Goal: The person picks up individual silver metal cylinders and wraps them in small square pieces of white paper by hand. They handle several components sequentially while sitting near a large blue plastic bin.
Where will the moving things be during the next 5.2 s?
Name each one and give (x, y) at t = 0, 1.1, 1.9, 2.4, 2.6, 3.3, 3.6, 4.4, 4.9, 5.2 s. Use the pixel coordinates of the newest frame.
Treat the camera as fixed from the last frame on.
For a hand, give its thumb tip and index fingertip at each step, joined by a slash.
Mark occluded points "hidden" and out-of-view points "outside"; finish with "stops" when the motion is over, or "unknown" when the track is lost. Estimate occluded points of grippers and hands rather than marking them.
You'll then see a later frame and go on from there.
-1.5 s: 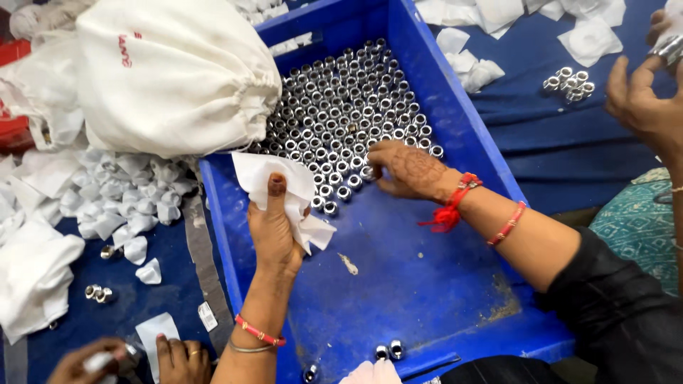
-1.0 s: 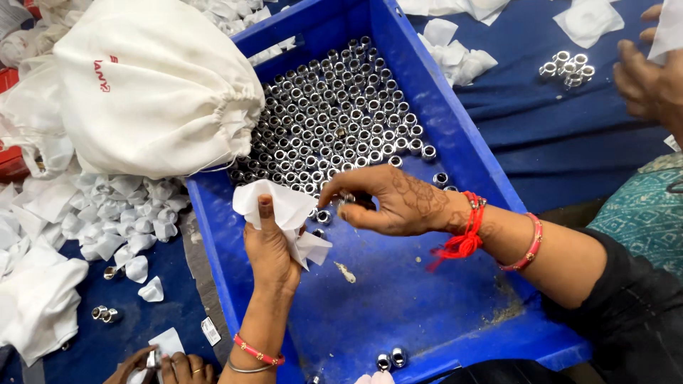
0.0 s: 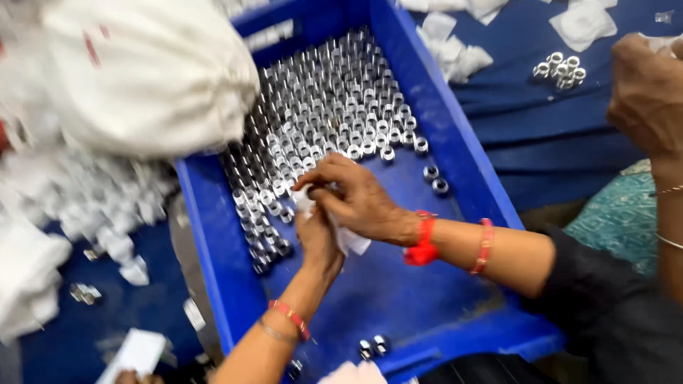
silver metal cylinder: (311, 192) (323, 145) (312, 177) (320, 172) (324, 169) (314, 174) (311, 178) hidden hidden hidden
white paper square: (306, 203) (278, 176) (270, 184) (259, 178) (253, 179) (267, 178) (274, 179) (319, 193) (323, 199) (319, 187)
bunch of white paper squares: (346, 237) (305, 222) (308, 226) (301, 223) (293, 220) (297, 222) (302, 222) (291, 226) (284, 230) (285, 223)
left hand: (318, 193)/(322, 179) (278, 178)/(274, 168) (295, 194)/(281, 171) (264, 184)/(267, 170) (258, 182)/(255, 173) (268, 181)/(265, 170) (275, 184)/(263, 175) (354, 221)/(339, 200) (317, 226)/(300, 199) (301, 211)/(292, 195)
right hand: (316, 196)/(300, 189) (330, 165)/(333, 154) (327, 185)/(315, 180) (326, 185)/(323, 178) (329, 191)/(326, 177) (323, 197)/(323, 180) (320, 200)/(319, 184) (325, 194)/(300, 164) (331, 232)/(294, 170) (331, 207)/(331, 158)

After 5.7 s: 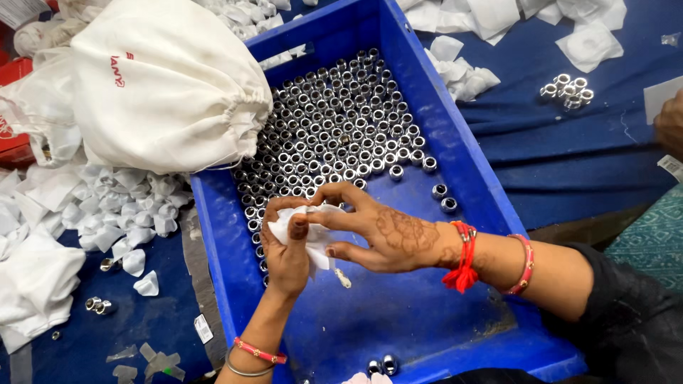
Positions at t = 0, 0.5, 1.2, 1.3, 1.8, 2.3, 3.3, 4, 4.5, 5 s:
white paper square: (311, 221) (304, 224) (314, 220) (310, 220) (349, 212) hidden hidden hidden hidden hidden
white paper square: hidden hidden hidden hidden hidden hidden (341, 219) (361, 177) (368, 258) (350, 243)
bunch of white paper squares: (302, 242) (302, 251) (317, 248) (316, 249) (352, 237) (300, 231) (310, 232) (270, 225) (244, 232) (311, 235)
left hand: (302, 219)/(306, 207) (297, 230)/(291, 212) (329, 223)/(317, 212) (324, 218)/(312, 205) (362, 238)/(355, 222) (282, 195)/(286, 192) (317, 218)/(311, 192) (263, 210)/(269, 202) (220, 209)/(211, 205) (307, 227)/(313, 213)
right hand: (334, 248)/(309, 222) (338, 229)/(317, 215) (330, 227)/(313, 216) (341, 225)/(312, 214) (342, 220)/(331, 206) (288, 214)/(276, 198) (347, 178)/(355, 173) (370, 150)/(358, 139) (339, 242)/(330, 238) (321, 242)/(317, 218)

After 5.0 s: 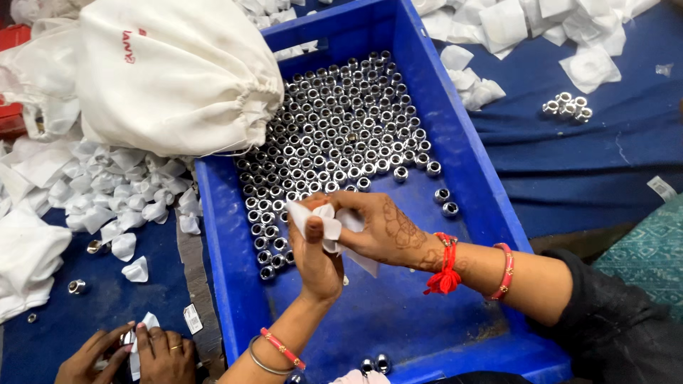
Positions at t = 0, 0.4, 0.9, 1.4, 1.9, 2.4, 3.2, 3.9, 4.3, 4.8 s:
silver metal cylinder: (442, 195) (442, 195) (442, 195) (442, 195) (442, 195) (442, 195) (402, 197) (363, 200) (350, 191) hidden
white paper square: (355, 235) (385, 201) (343, 197) (332, 194) (345, 206) (324, 175) (289, 194) (305, 194) (314, 194) (317, 184)
bunch of white paper squares: (317, 224) (267, 201) (294, 213) (294, 215) (314, 220) (304, 218) (252, 202) (281, 212) (291, 213) (300, 214)
left hand: (314, 215)/(320, 203) (288, 183)/(281, 167) (321, 199)/(320, 199) (332, 211)/(315, 213) (352, 221)/(330, 215) (311, 196)/(319, 197) (266, 184)/(267, 175) (286, 183)/(296, 179) (299, 193)/(304, 187) (333, 206)/(321, 188)
right hand: (327, 232)/(323, 208) (365, 180)/(351, 177) (348, 194)/(337, 151) (355, 213)/(340, 199) (358, 220)/(350, 207) (354, 205)/(329, 185) (439, 192)/(435, 186) (375, 214)/(364, 194) (351, 213)/(352, 197) (354, 210)/(345, 194)

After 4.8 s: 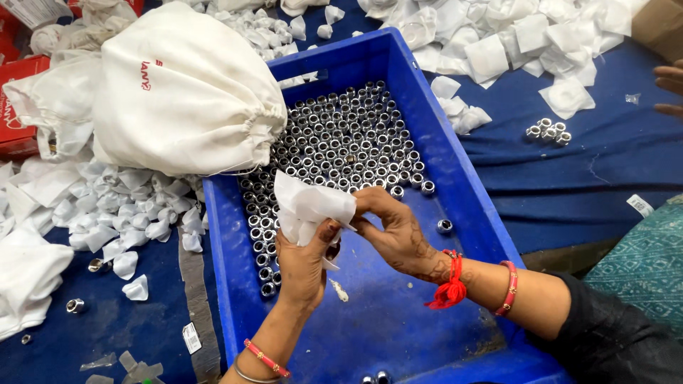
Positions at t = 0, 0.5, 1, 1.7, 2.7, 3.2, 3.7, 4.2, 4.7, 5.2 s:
white paper square: (317, 201) (339, 219) (339, 222) (341, 220) (363, 225) (386, 229) (371, 231) (373, 220) hidden hidden
bunch of white paper squares: (300, 229) (298, 230) (297, 231) (311, 232) (348, 249) (357, 246) (358, 250) (365, 235) (367, 240) (339, 232)
left hand: (332, 221)/(321, 205) (359, 238)/(354, 226) (339, 230)/(329, 204) (324, 222)/(328, 205) (364, 250)/(355, 217) (372, 267)/(361, 224) (364, 258)/(345, 209) (359, 254)/(358, 242) (367, 257)/(368, 237) (326, 198)/(340, 201)
right hand: (352, 225)/(343, 210) (357, 247)/(326, 221) (337, 250)/(316, 229) (354, 249)/(341, 218) (386, 221)/(387, 214) (408, 213)/(413, 209) (380, 228)/(370, 186) (382, 211)/(374, 218) (114, 197)/(53, 190) (354, 236)/(342, 202)

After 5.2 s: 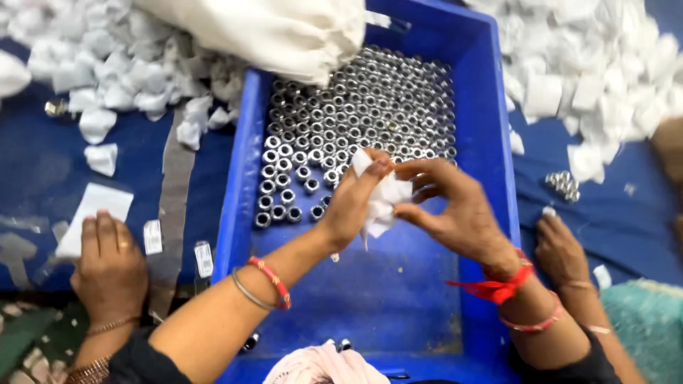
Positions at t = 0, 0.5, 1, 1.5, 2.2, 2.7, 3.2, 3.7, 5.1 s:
silver metal cylinder: (446, 239) (446, 239) (446, 239) (446, 239) (446, 239) (446, 239) (446, 239) hidden (411, 194)
white paper square: (393, 195) (408, 184) (409, 178) (395, 169) (414, 189) (434, 155) (411, 173) (383, 176) (385, 170)
bunch of white paper squares: (375, 199) (357, 202) (384, 225) (379, 209) (377, 183) (394, 217) (368, 187) (346, 157) (359, 183)
left hand: (381, 161)/(389, 170) (369, 181)/(378, 173) (414, 222)/(400, 211) (391, 171)/(385, 163) (396, 186)/(389, 179) (428, 225)/(416, 206) (393, 166)/(386, 166) (372, 155)/(374, 154) (378, 163)/(366, 157)
right hand: (398, 210)/(401, 172) (449, 171)/(456, 163) (431, 168)/(441, 166) (433, 172)/(428, 162) (426, 198)/(439, 165) (450, 168)/(463, 159) (432, 179)/(431, 174) (462, 172)/(461, 155) (429, 208)/(424, 199)

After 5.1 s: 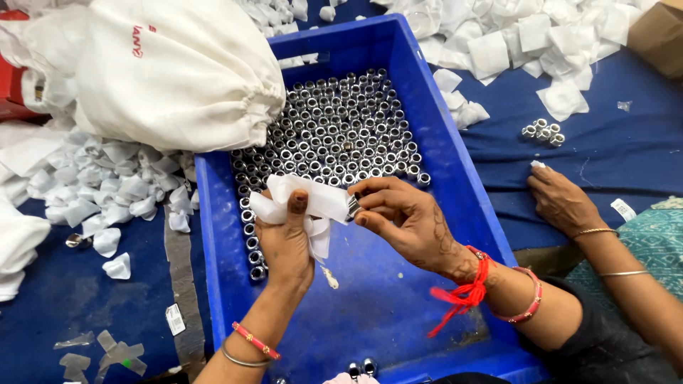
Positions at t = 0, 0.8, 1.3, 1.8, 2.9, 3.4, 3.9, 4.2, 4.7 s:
white paper square: (313, 197) (315, 201) (344, 211) (350, 207) (338, 215) (337, 215) (342, 219) (350, 230) (350, 226)
bunch of white paper squares: (292, 219) (325, 240) (345, 269) (307, 230) (332, 243) (334, 251) (337, 255) (338, 258) (348, 259)
left hand: (299, 196)/(294, 191) (323, 206)/(311, 196) (356, 234)/(355, 213) (341, 223)/(319, 184) (339, 223)/(332, 206) (337, 229)/(337, 214) (340, 234)/(342, 222) (349, 247)/(354, 231) (366, 234)/(343, 194)
right hand: (362, 218)/(356, 211) (350, 211)/(333, 201) (368, 268)/(334, 226) (362, 249)/(335, 212) (362, 258)/(349, 214) (365, 239)/(351, 223) (368, 232)/(362, 216) (365, 240)/(376, 228) (361, 227)/(333, 210)

